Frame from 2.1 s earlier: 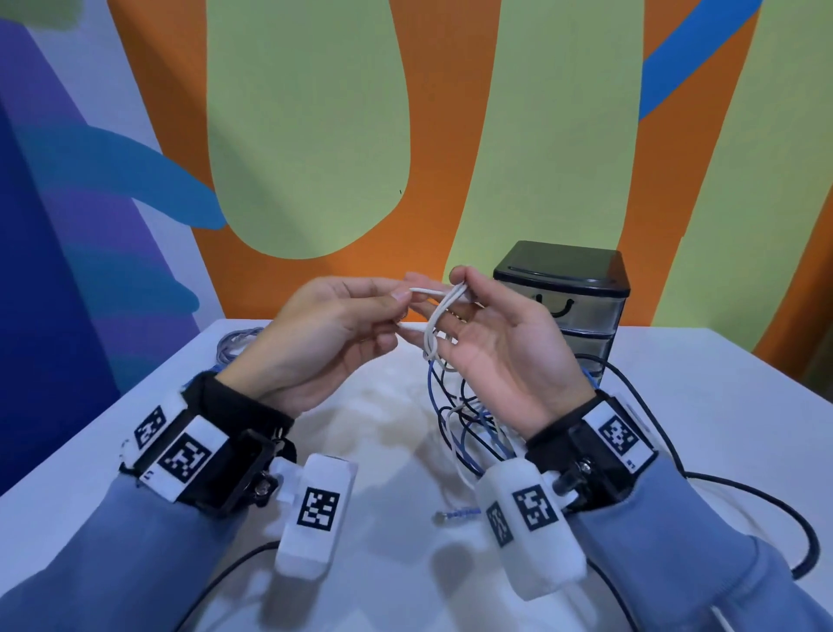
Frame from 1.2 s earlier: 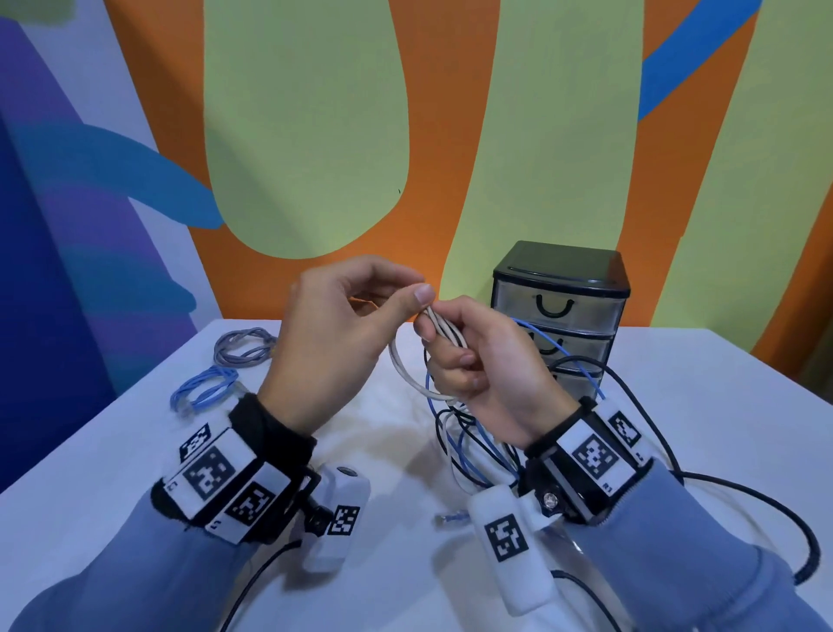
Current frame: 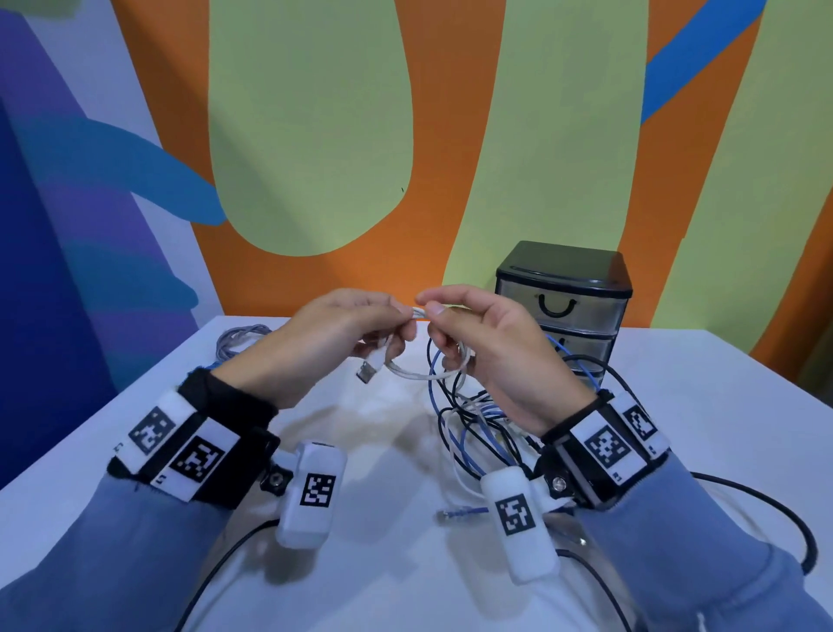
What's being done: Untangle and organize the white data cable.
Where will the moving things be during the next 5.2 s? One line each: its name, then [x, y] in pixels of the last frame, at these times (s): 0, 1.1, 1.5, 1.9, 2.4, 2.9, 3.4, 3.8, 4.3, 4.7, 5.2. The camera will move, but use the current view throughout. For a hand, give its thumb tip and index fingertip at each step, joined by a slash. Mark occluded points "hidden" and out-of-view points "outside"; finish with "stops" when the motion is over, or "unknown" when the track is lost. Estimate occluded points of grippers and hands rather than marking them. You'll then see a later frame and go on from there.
white USB data cable: [416, 349] [391, 297] [405, 309] [397, 298] [394, 303] [405, 299] [411, 302] [381, 292] [364, 287] [365, 281] [403, 292]
left hand: [402, 307]/[403, 344] [351, 244]/[344, 294] [373, 261]/[361, 298] [358, 249]/[350, 290] [358, 252]/[351, 290] [367, 250]/[365, 301] [370, 247]/[373, 301] [337, 238]/[338, 293] [316, 243]/[319, 281] [322, 242]/[314, 274] [355, 242]/[358, 285]
right hand: [434, 312]/[421, 304] [422, 324]/[397, 331] [413, 331]/[435, 309] [411, 336]/[404, 319] [437, 321]/[425, 305] [413, 326]/[404, 318] [407, 326]/[396, 298] [446, 351]/[403, 318] [441, 344]/[392, 315] [435, 310]/[410, 299] [413, 326]/[402, 308]

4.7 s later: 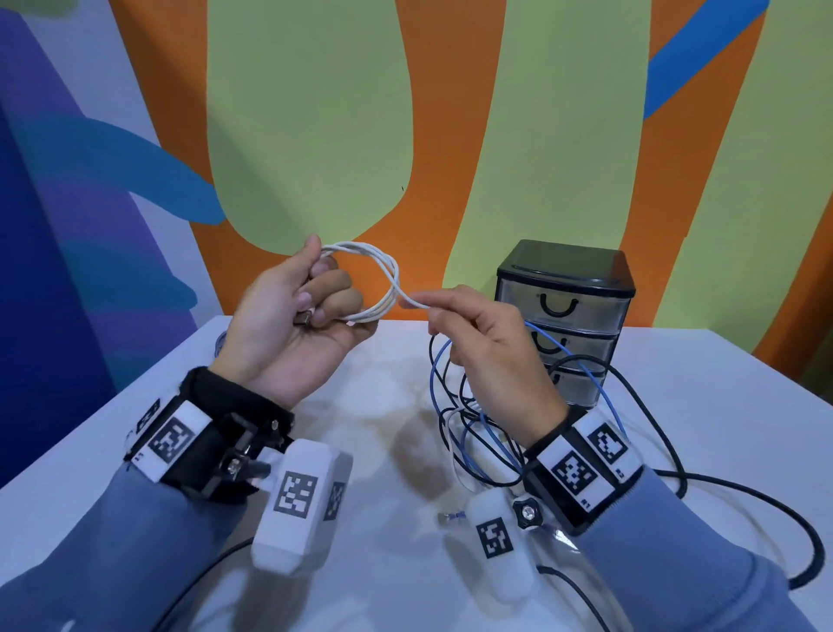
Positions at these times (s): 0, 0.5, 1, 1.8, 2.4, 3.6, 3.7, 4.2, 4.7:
white USB data cable: [364, 280] [402, 291] [411, 360] [447, 306] [411, 368] [448, 334] [445, 336] [445, 343] [448, 310]
left hand: [321, 241]/[313, 273] [354, 241]/[357, 284] [418, 290]/[420, 337] [428, 300]/[408, 266] [423, 296]/[408, 299] [433, 345]/[451, 343] [430, 344]/[443, 337] [457, 343]/[445, 347] [375, 267]/[386, 269]
right hand: [436, 310]/[410, 299] [413, 326]/[402, 308] [402, 337]/[402, 319] [468, 293]/[449, 321] [410, 326]/[406, 349] [465, 285]/[460, 316] [460, 290]/[453, 318] [457, 290]/[443, 319] [485, 282]/[468, 294]

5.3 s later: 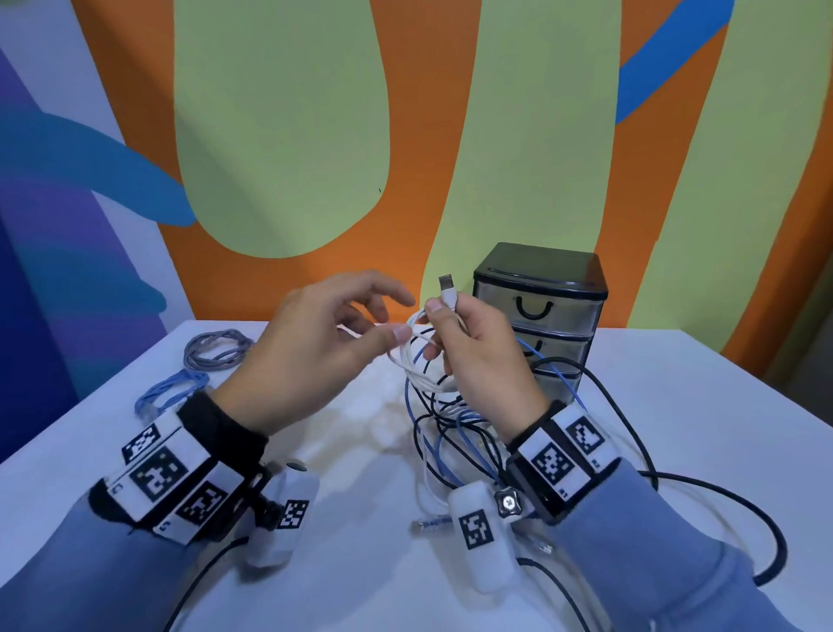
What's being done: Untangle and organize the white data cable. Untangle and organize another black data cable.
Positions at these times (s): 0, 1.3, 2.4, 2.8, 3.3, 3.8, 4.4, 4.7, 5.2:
white USB data cable: [420, 352] [402, 338] [402, 349] [386, 353] [356, 350] [253, 389] hidden hidden hidden
thin black USB data cable: [449, 420] [449, 420] [449, 420] [449, 420] [449, 420] [449, 420] [422, 388] [441, 249] [447, 37]
tangle of blue, black and white cables: [466, 438] [466, 438] [466, 438] [466, 438] [466, 438] [473, 449] [458, 441] [466, 393] [440, 418]
left hand: [406, 326]/[412, 306] [374, 318]/[384, 320] [403, 309]/[397, 295] [392, 321]/[386, 313] [365, 314]/[352, 299] [248, 378]/[223, 373] [404, 317]/[400, 336] [438, 214]/[443, 238] [356, 11]/[384, 45]
right hand: [437, 301]/[427, 328] [400, 318]/[384, 325] [423, 309]/[400, 289] [405, 321]/[410, 308] [415, 305]/[420, 333] [426, 440]/[438, 426] [395, 375]/[406, 367] [479, 271]/[507, 227] [479, 325]/[444, 278]

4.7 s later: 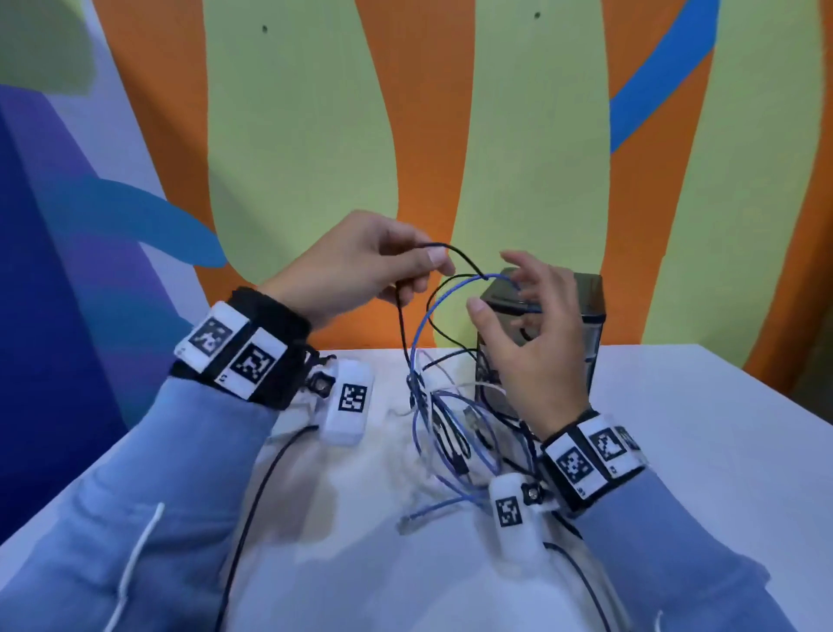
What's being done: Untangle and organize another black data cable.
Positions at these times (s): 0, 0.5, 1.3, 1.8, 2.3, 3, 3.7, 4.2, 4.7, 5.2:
thin black USB data cable: [423, 300] [406, 157] [428, 289] [467, 315] [370, 220] [474, 337] [413, 226] [495, 263] [473, 289] [483, 272]
tangle of blue, black and white cables: [462, 417] [446, 440] [434, 462] [434, 462] [454, 425] [466, 429] [471, 413] [472, 415] [462, 412] [463, 415]
left hand: [435, 255]/[441, 275] [353, 101]/[377, 126] [344, 232]/[353, 204] [469, 299]/[459, 306] [261, 76]/[277, 99] [485, 281]/[472, 290] [347, 191]/[356, 205] [486, 362]/[473, 354] [452, 367]/[439, 364] [472, 328]/[457, 331]
right hand: [476, 303]/[499, 262] [483, 350]/[447, 309] [498, 296]/[480, 295] [467, 308]/[468, 320] [457, 341]/[446, 343] [481, 303]/[492, 281] [462, 326]/[446, 334] [483, 313]/[468, 321] [482, 325]/[486, 329] [501, 318]/[483, 319]

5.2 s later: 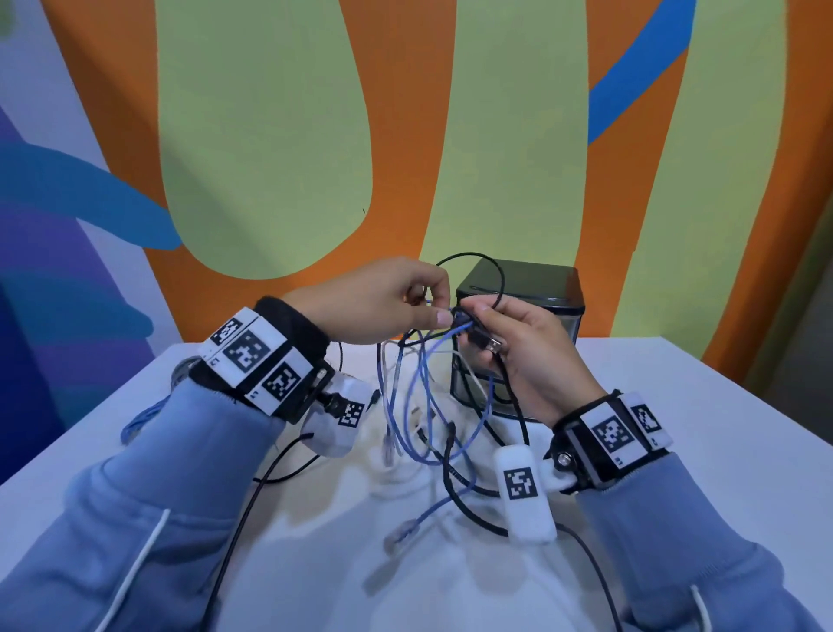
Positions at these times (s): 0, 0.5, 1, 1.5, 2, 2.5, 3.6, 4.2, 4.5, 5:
thin black USB data cable: [469, 258] [475, 244] [455, 261] [382, 221] [336, 208] [369, 160] [448, 326] [411, 277] [409, 274] [437, 262]
tangle of blue, black and white cables: [442, 410] [452, 423] [427, 408] [443, 423] [447, 433] [451, 431] [457, 445] [446, 427] [445, 424] [448, 439]
left hand: [452, 319]/[436, 322] [465, 330]/[459, 336] [422, 273]/[406, 286] [314, 153]/[321, 176] [219, 120]/[233, 135] [219, 134]/[246, 130] [446, 297]/[428, 317] [398, 237]/[388, 262] [392, 229]/[378, 251] [416, 199]/[411, 222]
right hand: [480, 309]/[462, 310] [469, 302]/[456, 309] [492, 287]/[472, 314] [455, 308]/[444, 332] [437, 316]/[465, 362] [467, 291]/[456, 325] [424, 358]/[434, 326] [440, 327]/[445, 325] [447, 321]/[444, 322] [473, 319]/[472, 337]

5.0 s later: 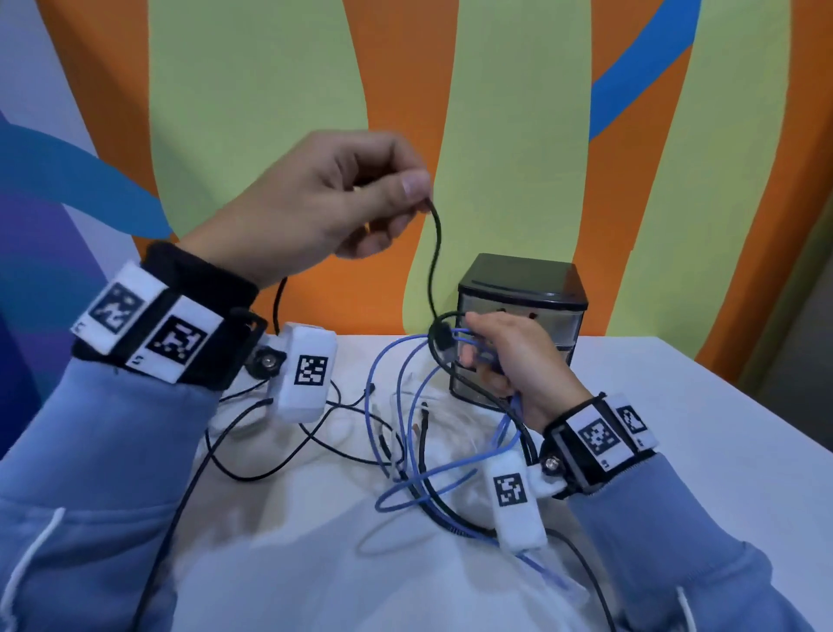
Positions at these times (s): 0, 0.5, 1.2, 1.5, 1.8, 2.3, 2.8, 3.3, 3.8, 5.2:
thin black USB data cable: [436, 254] [402, 287] [430, 162] [424, 170] [411, 134] [391, 108] [464, 222] [403, 157] [452, 201] [407, 223]
tangle of blue, black and white cables: [442, 437] [468, 436] [498, 452] [470, 468] [473, 462] [468, 459] [465, 445] stops
left hand: [416, 188]/[410, 213] [406, 236]/[403, 238] [359, 173]/[371, 194] [418, 169]/[428, 172] [380, 176]/[389, 197] [373, 114]/[388, 108] [442, 297]/[443, 293] [335, 52]/[327, 85] [424, 260]/[403, 283] [390, 150]/[361, 185]
right hand: [470, 315]/[469, 333] [489, 284]/[471, 244] [524, 194]/[492, 229] [424, 139]/[445, 191] [471, 96]/[468, 141] [425, 109]/[396, 138] [475, 125]/[448, 125] [415, 151]/[383, 197] [454, 143]/[427, 141] [396, 199]/[373, 228]

